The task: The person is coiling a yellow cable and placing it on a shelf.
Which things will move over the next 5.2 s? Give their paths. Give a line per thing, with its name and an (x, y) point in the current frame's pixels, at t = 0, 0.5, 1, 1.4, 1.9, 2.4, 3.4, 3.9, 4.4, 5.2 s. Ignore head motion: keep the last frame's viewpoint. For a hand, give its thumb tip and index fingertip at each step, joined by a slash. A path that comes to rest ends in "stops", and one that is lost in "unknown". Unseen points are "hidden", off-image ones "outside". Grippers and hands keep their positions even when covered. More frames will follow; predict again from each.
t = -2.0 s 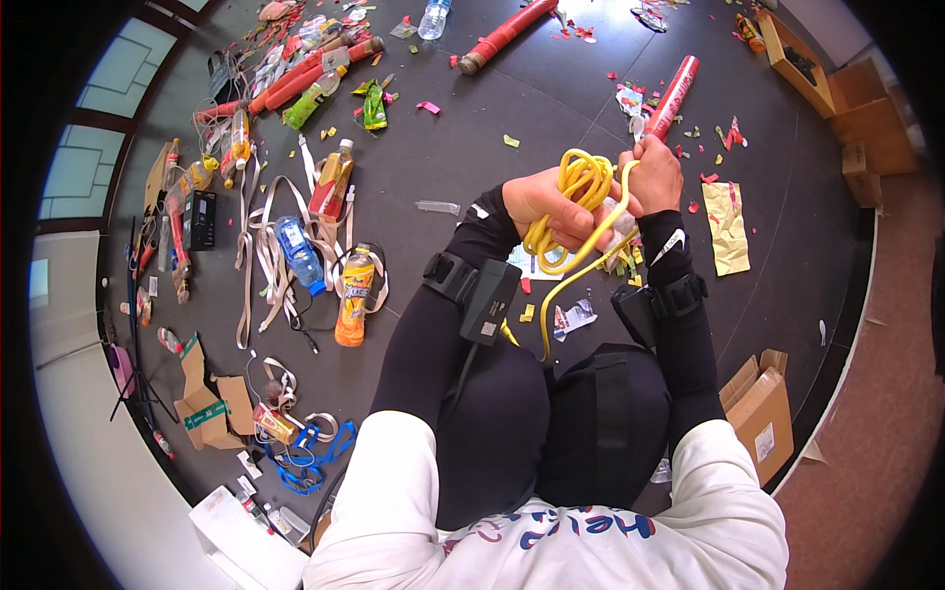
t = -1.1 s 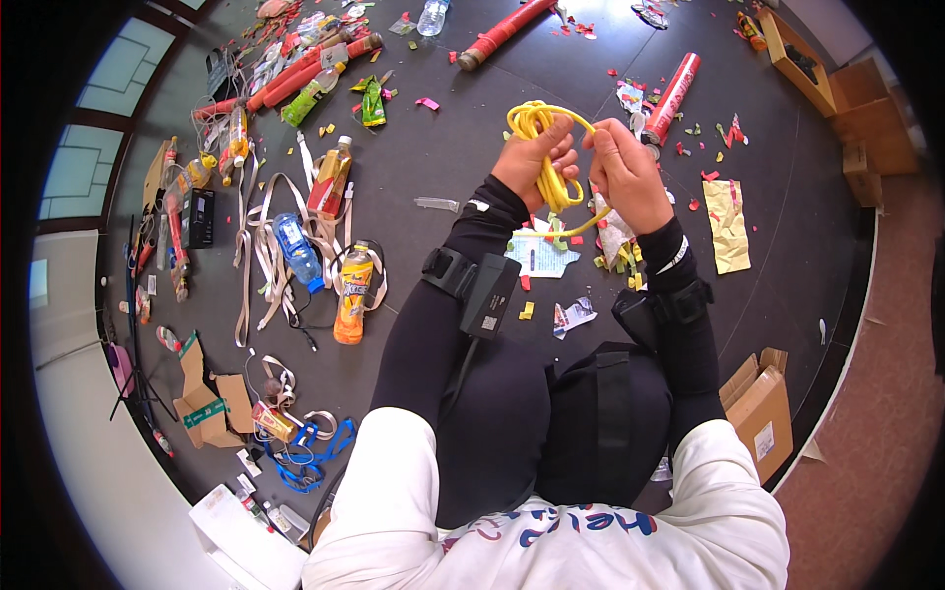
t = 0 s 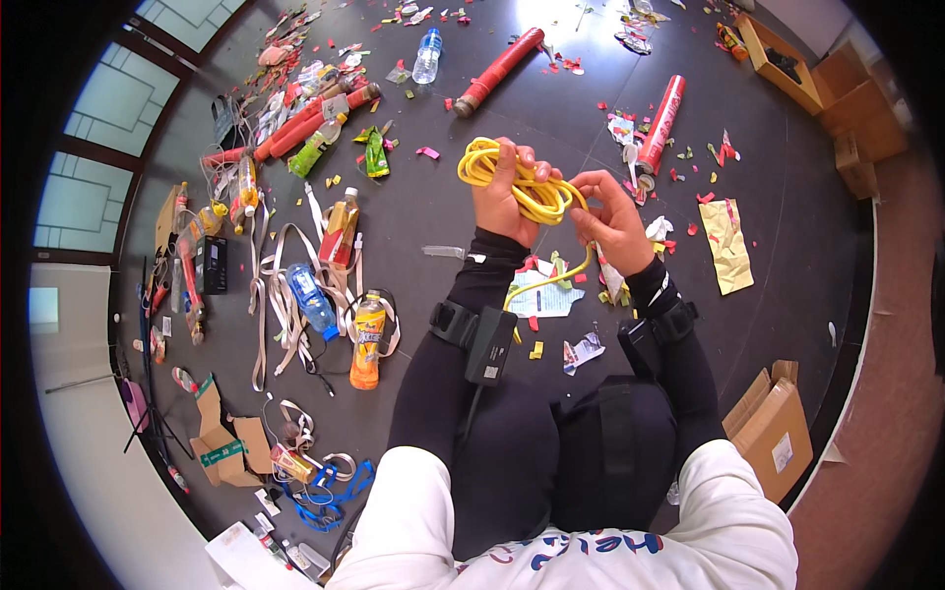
yellow cable: (517, 181) (518, 195) (526, 194) (497, 189) (481, 185) (473, 186) (570, 215) (565, 205) (554, 201) (545, 203)
left hand: (495, 148)/(509, 152) (517, 155)/(515, 158) (533, 157)/(522, 156) (491, 147)/(491, 152) (460, 142)/(462, 159) (460, 144)/(460, 154) (610, 224)/(589, 209) (604, 222)/(586, 185) (586, 199)/(576, 186) (559, 177)/(558, 171)
right hand: (571, 213)/(571, 190) (549, 230)/(561, 207) (559, 226)/(567, 212) (562, 258)/(560, 242) (595, 242)/(594, 233) (647, 207)/(641, 181) (651, 161)/(629, 191) (607, 176)/(579, 160) (591, 177)/(569, 151) (568, 190)/(551, 193)

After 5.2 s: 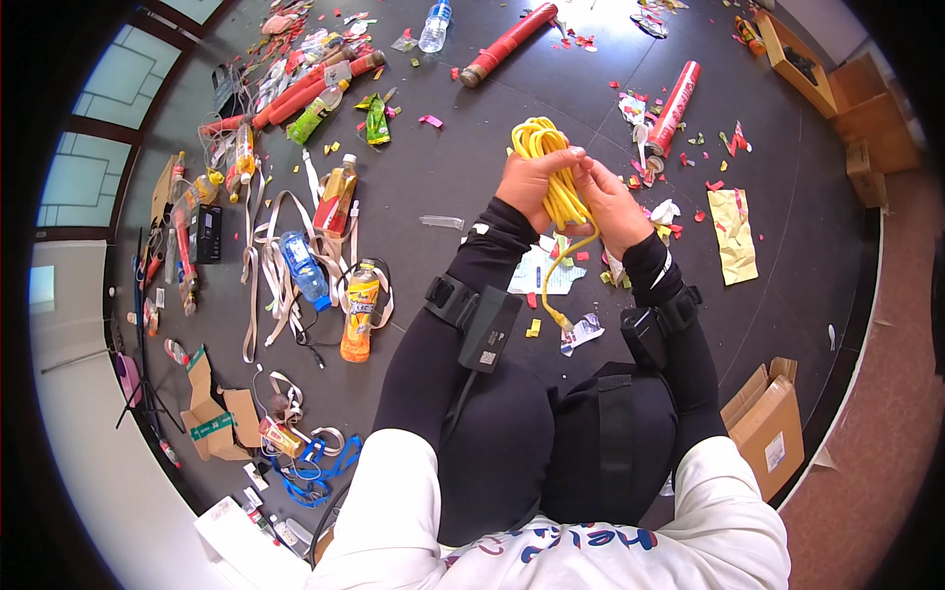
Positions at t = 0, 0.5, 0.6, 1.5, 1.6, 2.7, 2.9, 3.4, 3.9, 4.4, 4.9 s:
yellow cable: (554, 174) (521, 161) (520, 160) (545, 166) (548, 167) (525, 151) (533, 155) (534, 181) (551, 187) (546, 168) (534, 161)
left hand: (571, 147)/(570, 142) (499, 113)/(510, 130) (493, 111)/(507, 129) (539, 114)/(551, 132) (537, 113)/(552, 133) (551, 128)/(530, 120) (572, 144)/(549, 131) (548, 151)/(552, 158) (549, 144)/(570, 164) (501, 129)/(541, 133) (516, 126)/(546, 132)
right hand: (579, 162)/(560, 165) (590, 168)/(580, 197) (591, 169)/(585, 203) (637, 152)/(617, 162) (636, 153)/(617, 162) (547, 245)/(544, 234) (559, 242)/(548, 234) (593, 182)/(568, 164) (627, 161)/(611, 155) (582, 180)/(580, 174) (554, 204)/(546, 205)

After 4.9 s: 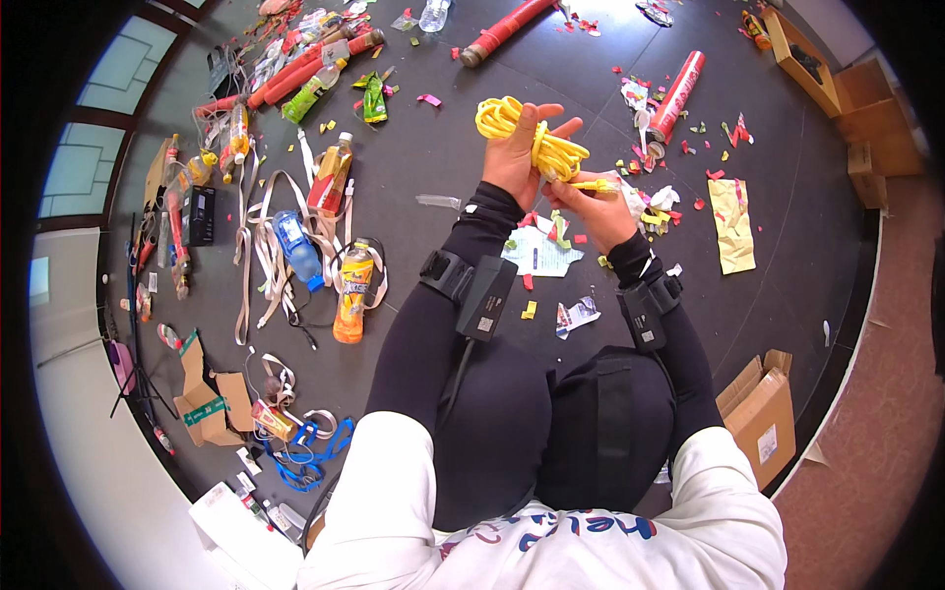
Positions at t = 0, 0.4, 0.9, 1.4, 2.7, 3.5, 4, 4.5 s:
yellow cable: (534, 140) (518, 141) (540, 151) (564, 166) (549, 146) (558, 148) stops
left hand: (517, 104)/(548, 112) (526, 106)/(517, 117) (562, 131)/(535, 112) (576, 147)/(566, 126) (556, 147)/(565, 137) (550, 136)/(576, 145) (559, 130)/(585, 148) (551, 117)/(586, 136)
right hand: (554, 184)/(545, 186) (538, 193)/(534, 200) (569, 165)/(569, 162) (615, 145)/(605, 153) (597, 154)/(594, 142) (588, 157)/(593, 150) (586, 154)/(588, 148) (578, 153)/(584, 137)

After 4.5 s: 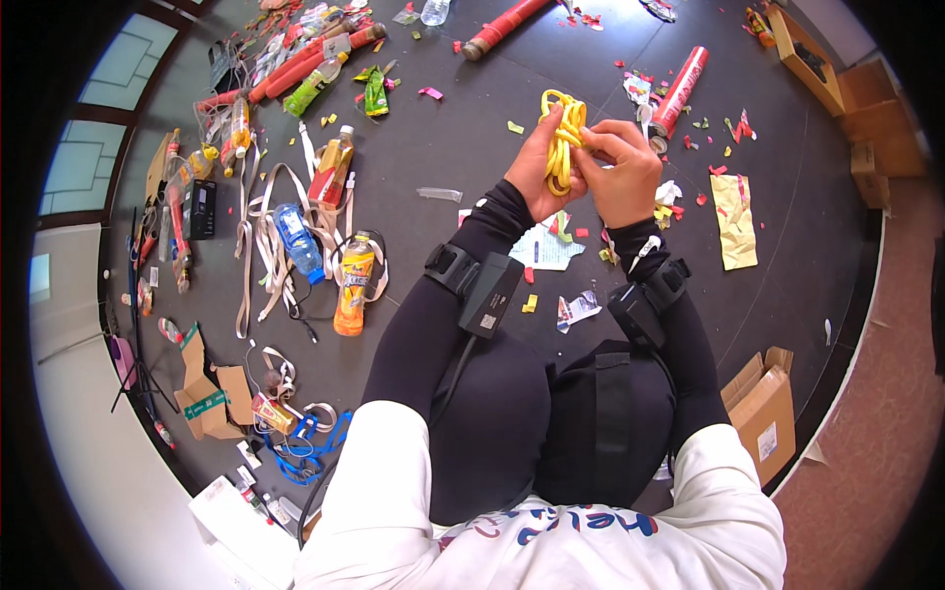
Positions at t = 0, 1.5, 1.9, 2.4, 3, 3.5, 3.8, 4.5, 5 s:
yellow cable: (563, 140) (564, 149) (559, 138) (569, 143) (567, 148) (547, 151) (550, 148) (551, 141) (560, 148)
left hand: (553, 110)/(588, 128) (555, 116)/(583, 135) (556, 120)/(565, 109) (589, 149)/(560, 108) (570, 175)/(557, 128) (566, 164)/(556, 142) (571, 162)/(572, 141) (571, 145)/(574, 134) (588, 164)/(580, 147)
right hand: (580, 146)/(586, 130) (587, 149)/(582, 136) (589, 140)/(595, 144) (583, 158)/(595, 177) (595, 162)/(615, 187) (591, 169)/(585, 180) (612, 147)/(604, 157) (636, 133)/(628, 145) (630, 142)/(628, 156)

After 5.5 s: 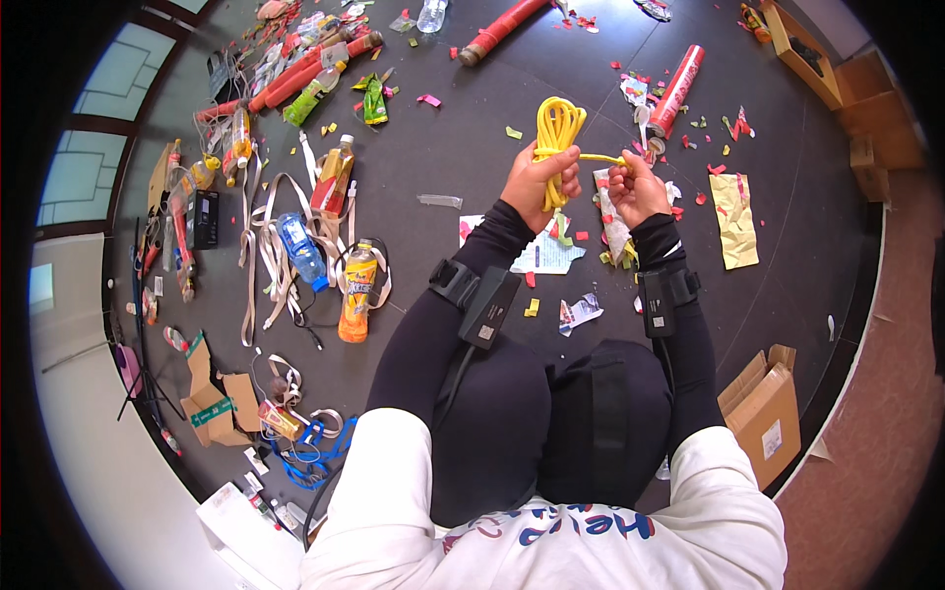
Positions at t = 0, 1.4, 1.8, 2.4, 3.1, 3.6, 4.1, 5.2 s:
yellow cable: (555, 150) (580, 151) (583, 151) (568, 145) (577, 156) (575, 176) (579, 182) (573, 213)
left hand: (571, 149)/(568, 152) (582, 172)/(571, 128) (577, 165)/(580, 123) (568, 162)/(554, 115) (573, 146)/(569, 132) (584, 156)/(572, 152) (587, 152)/(588, 149) (596, 184)/(597, 189)
right hand: (626, 150)/(625, 167) (655, 137)/(631, 127) (638, 137)/(636, 123) (610, 145)/(609, 143) (607, 147)/(608, 120) (604, 162)/(602, 141) (605, 156)/(614, 149) (605, 169)/(598, 166)

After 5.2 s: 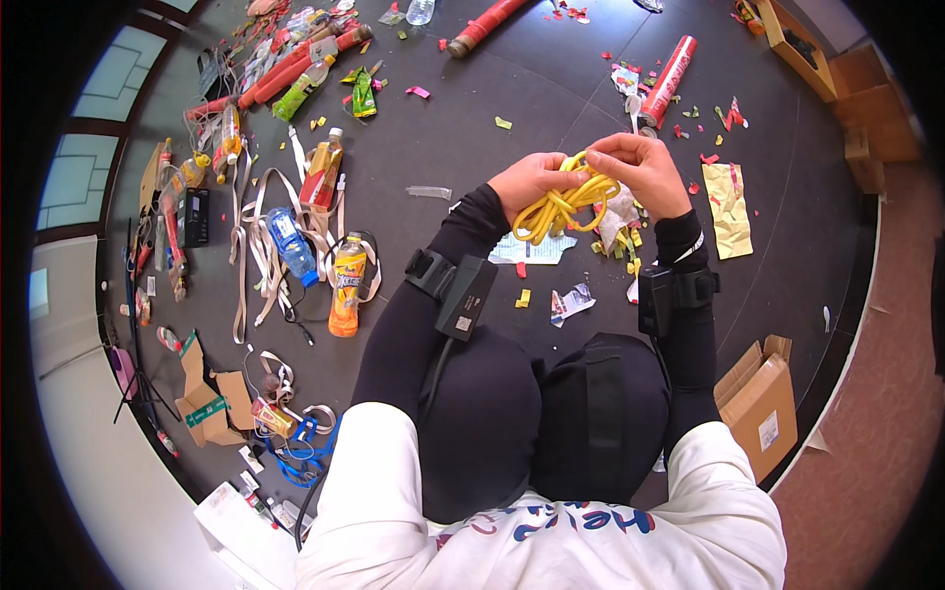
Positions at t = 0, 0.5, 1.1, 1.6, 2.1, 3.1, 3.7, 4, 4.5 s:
yellow cable: (563, 201) (568, 195) (559, 181) (561, 176) (556, 170) (581, 175) (581, 177) (572, 174) (573, 171)
left hand: (585, 171)/(587, 177) (580, 165)/(584, 169) (571, 168)/(597, 165) (569, 177)/(597, 166) (557, 166)/(588, 158) (603, 199)/(599, 192) (594, 165)/(602, 189) (571, 144)/(596, 175) (583, 165)/(594, 171)
right hand: (594, 156)/(588, 153) (615, 140)/(597, 140) (640, 119)/(624, 127) (642, 125)/(634, 131) (607, 127)/(567, 133) (623, 132)/(597, 133) (619, 139)/(600, 145) (609, 137)/(593, 140) (602, 137)/(579, 138)

